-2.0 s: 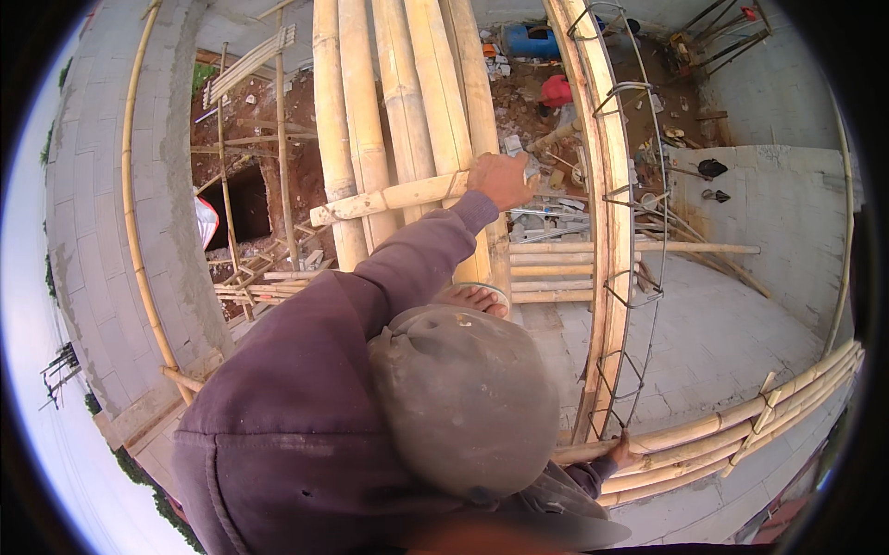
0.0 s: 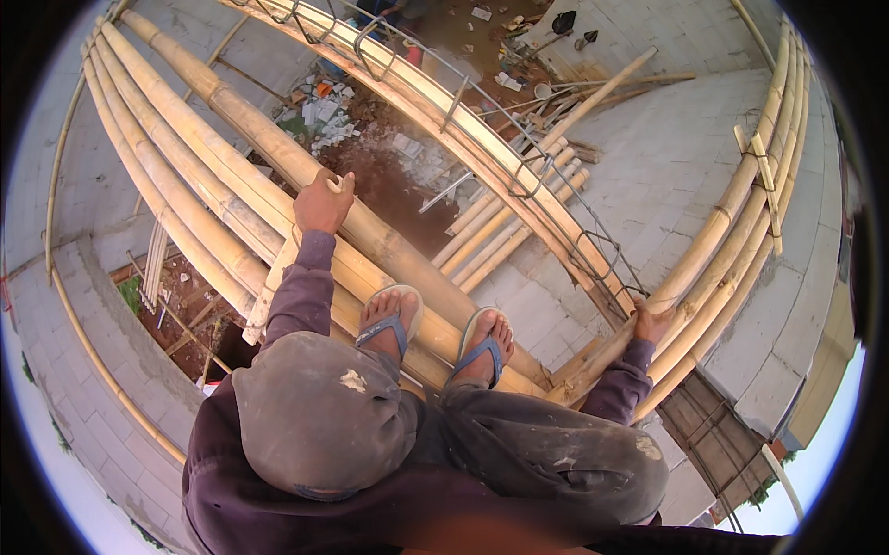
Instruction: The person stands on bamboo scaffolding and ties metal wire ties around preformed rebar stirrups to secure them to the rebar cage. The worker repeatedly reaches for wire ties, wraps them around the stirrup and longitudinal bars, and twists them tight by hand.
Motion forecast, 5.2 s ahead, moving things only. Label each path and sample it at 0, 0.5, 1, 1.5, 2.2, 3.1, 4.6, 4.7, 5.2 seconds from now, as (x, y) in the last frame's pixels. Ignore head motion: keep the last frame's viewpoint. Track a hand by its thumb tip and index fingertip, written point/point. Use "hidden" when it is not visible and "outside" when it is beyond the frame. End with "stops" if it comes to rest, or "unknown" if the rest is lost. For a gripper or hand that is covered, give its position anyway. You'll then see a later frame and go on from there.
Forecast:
bundle of dark tie wires: hidden hidden hidden hidden hidden hidden (563, 449) (562, 447) (652, 428)
left hand: (351, 175)/(332, 181) (351, 171)/(331, 176) (357, 169)/(338, 174) (359, 169)/(341, 174) (358, 169)/(339, 176) (356, 170)/(336, 176) (345, 164)/(316, 164) (345, 163)/(317, 161) (389, 193)/(375, 171)
right hand: (634, 298)/(661, 300) (634, 294)/(666, 298) (642, 286)/(673, 291) (646, 286)/(677, 292) (642, 290)/(678, 299) (642, 292)/(674, 295) (598, 444)/(581, 461) (575, 441)/(560, 459) (683, 419)/(675, 410)

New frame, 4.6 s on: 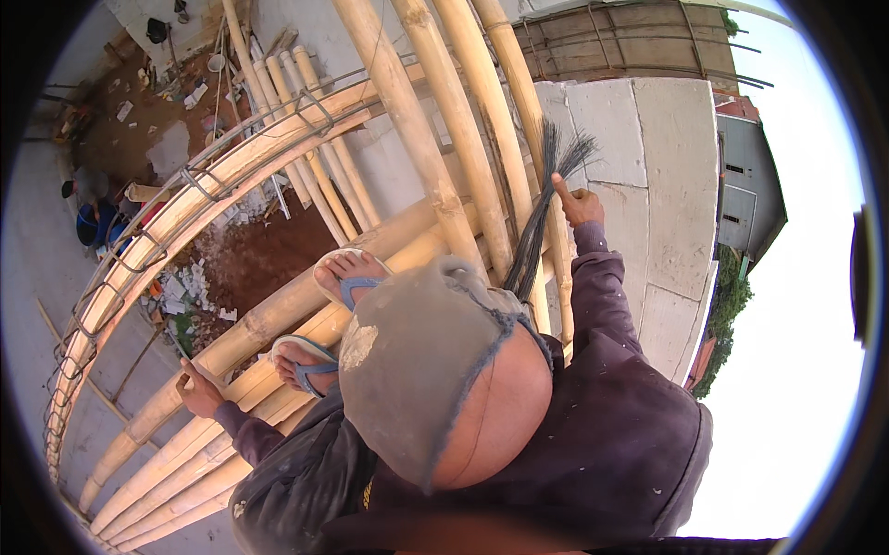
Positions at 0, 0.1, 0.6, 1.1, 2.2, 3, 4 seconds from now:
bundle of dark tie wires: (539, 215) (537, 215) (550, 126) (313, 107) (339, 145) (338, 144) (575, 127)
left hand: (185, 357)/(188, 375) (184, 358)/(185, 375) (196, 349)/(182, 352) (341, 296)/(326, 272) (323, 304)/(324, 294) (309, 299)/(314, 288) (204, 438)/(210, 434)
right hand: (552, 177)/(567, 198) (536, 199)/(553, 218) (565, 79)/(547, 84) (310, 79)/(285, 110) (324, 82)/(307, 103) (318, 88)/(306, 110) (615, 81)/(601, 87)

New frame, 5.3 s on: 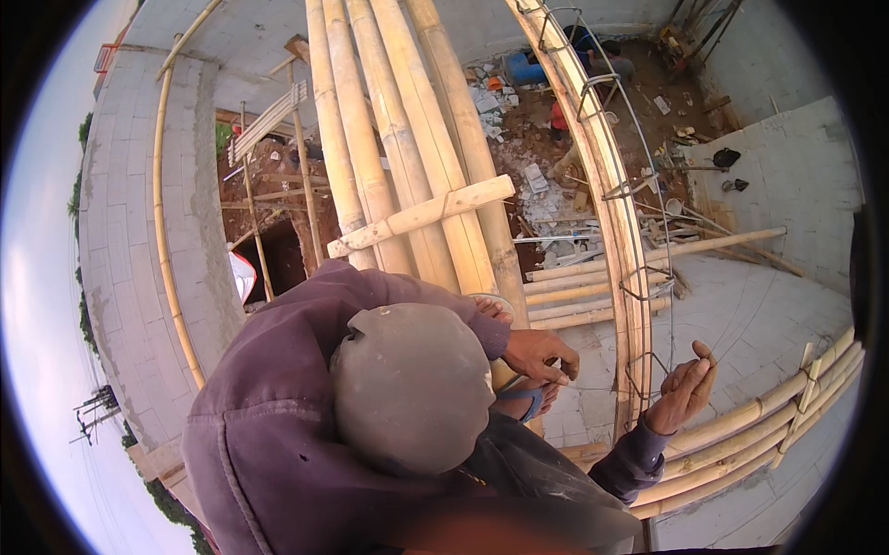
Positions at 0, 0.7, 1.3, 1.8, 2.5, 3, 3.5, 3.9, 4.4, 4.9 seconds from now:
single thin tie wire: (611, 390) (557, 288) (589, 285) (526, 418) outside hidden hidden hidden hidden hidden
left hand: (569, 381)/(573, 373) (569, 233)/(567, 202) (602, 206)/(589, 174) (549, 256)/(540, 222) outside unknown
right hand: (708, 362)/(695, 345) (558, 326)/(544, 320) (587, 335)/(572, 319) (535, 499)/(507, 449) outside unknown

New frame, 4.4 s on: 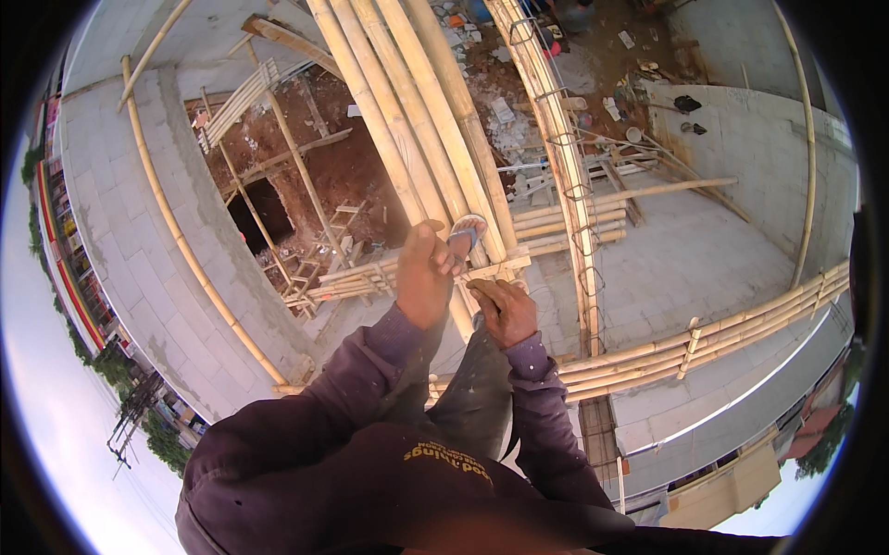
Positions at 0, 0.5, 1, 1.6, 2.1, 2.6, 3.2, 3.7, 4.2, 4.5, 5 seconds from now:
single thin tie wire: (458, 275) (447, 184) (414, 120) outside outside outside outside outside outside outside outside
left hand: (425, 224)/(442, 225) (345, 129)/(367, 123) (297, 30)/(317, 23) outside outside outside outside outside outside outside outside
right hand: (479, 294)/(476, 283) (521, 196)/(527, 174) (496, 165)/(500, 162) (471, 32)/(478, 40) outside/(429, 8) outside outside outside outside outside outside

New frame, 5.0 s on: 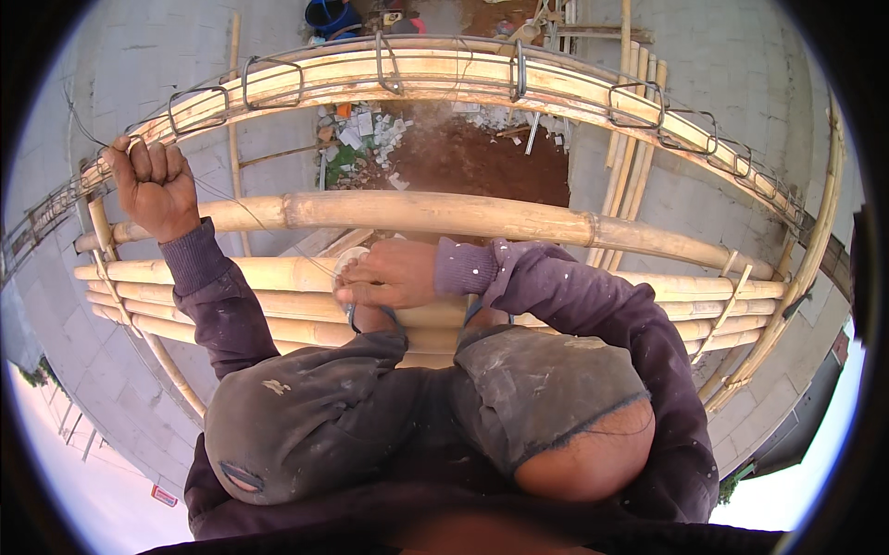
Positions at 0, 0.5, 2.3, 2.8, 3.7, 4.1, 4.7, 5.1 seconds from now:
single thin tie wire: (229, 200) (254, 200) (367, 210) (332, 156) (303, 150) (309, 143) (299, 203) (156, 204)
left hand: (108, 161)/(126, 148) (122, 166)/(136, 155) (276, 133)/(311, 156) (201, 115)/(228, 95) (166, 136)/(176, 129) (162, 132)/(178, 154) (151, 126)/(174, 165) (185, 115)/(214, 175)
right hand: (344, 282)/(362, 279) (380, 244)/(407, 251) (377, 230)/(349, 205) (416, 154)/(412, 154) (434, 165)/(420, 191) (455, 122)/(430, 147) (428, 240)/(432, 247) (424, 201)/(404, 191)

